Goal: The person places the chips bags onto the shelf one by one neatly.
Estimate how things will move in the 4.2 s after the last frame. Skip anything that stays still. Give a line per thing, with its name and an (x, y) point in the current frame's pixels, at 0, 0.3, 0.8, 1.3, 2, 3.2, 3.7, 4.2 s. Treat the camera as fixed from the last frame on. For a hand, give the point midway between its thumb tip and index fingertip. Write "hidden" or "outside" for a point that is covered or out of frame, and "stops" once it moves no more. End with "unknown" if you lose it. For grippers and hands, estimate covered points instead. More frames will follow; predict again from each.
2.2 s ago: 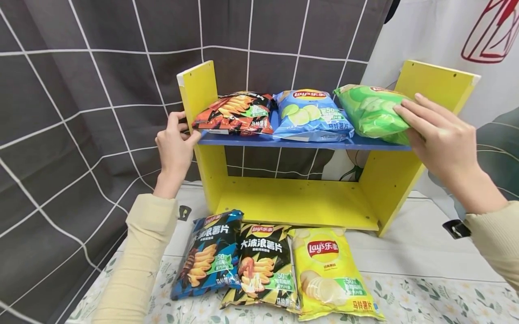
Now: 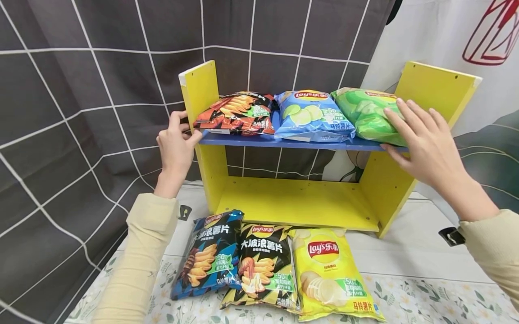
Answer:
right hand: (391, 130) (386, 135) (370, 160) (345, 203) (326, 276) (324, 303) (325, 294) (334, 282)

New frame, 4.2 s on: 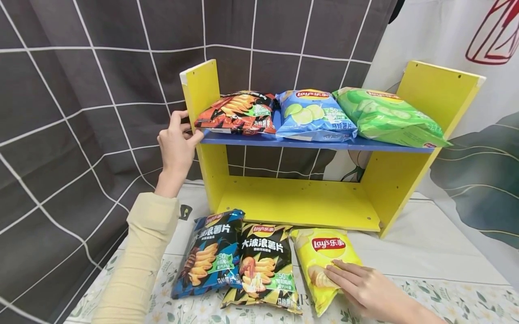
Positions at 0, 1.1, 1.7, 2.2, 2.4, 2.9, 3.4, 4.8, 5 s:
yellow Lay's chips bag: (331, 268) (332, 239) (301, 211) (277, 199) (270, 194) (261, 192) (260, 193) (252, 194) (252, 194)
right hand: (336, 282) (346, 249) (311, 212) (287, 196) (278, 190) (262, 187) (257, 193) (256, 203) (254, 206)

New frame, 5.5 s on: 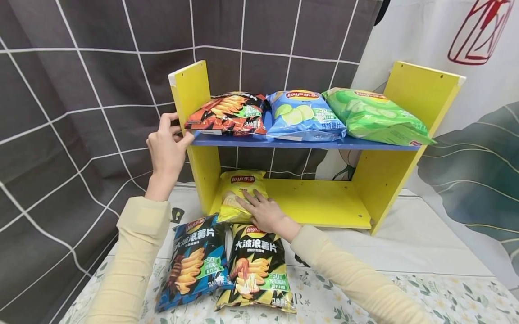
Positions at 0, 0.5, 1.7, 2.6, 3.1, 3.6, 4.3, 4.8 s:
right hand: (244, 209) (239, 208) (253, 233) (254, 291) (263, 292) (261, 292) (272, 282) (285, 280)

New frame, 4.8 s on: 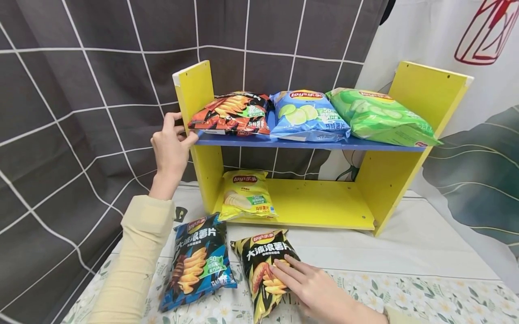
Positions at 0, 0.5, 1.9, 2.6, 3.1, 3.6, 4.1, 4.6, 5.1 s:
black and gold chips bag: (268, 270) (272, 271) (303, 215) (309, 199) (302, 205) (302, 207) (301, 198) (298, 197) (295, 198)
right hand: (287, 281) (296, 273) (331, 221) (326, 203) (315, 211) (308, 224) (308, 213) (305, 210) (299, 211)

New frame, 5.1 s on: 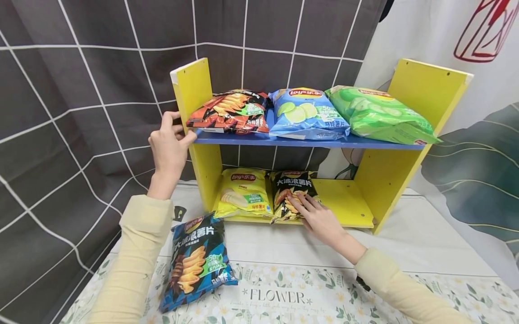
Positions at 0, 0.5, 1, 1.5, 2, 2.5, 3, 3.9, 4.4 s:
right hand: (298, 209) (299, 212) (288, 214) (264, 224) (223, 273) (215, 285) (217, 279) (200, 281) (200, 278)

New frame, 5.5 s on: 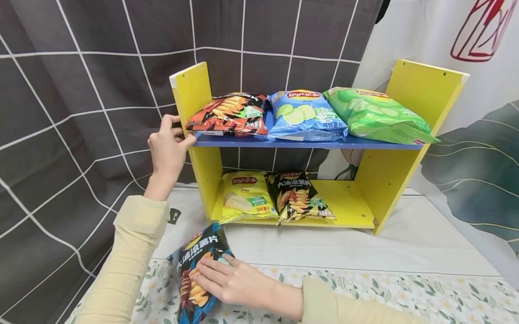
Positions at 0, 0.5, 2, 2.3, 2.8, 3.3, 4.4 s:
black and blue chips bag: (203, 274) (214, 277) (307, 207) (322, 195) (337, 189) (343, 190) (334, 197)
right hand: (203, 282) (216, 293) (326, 216) (338, 203) (354, 195) (364, 195) (356, 202)

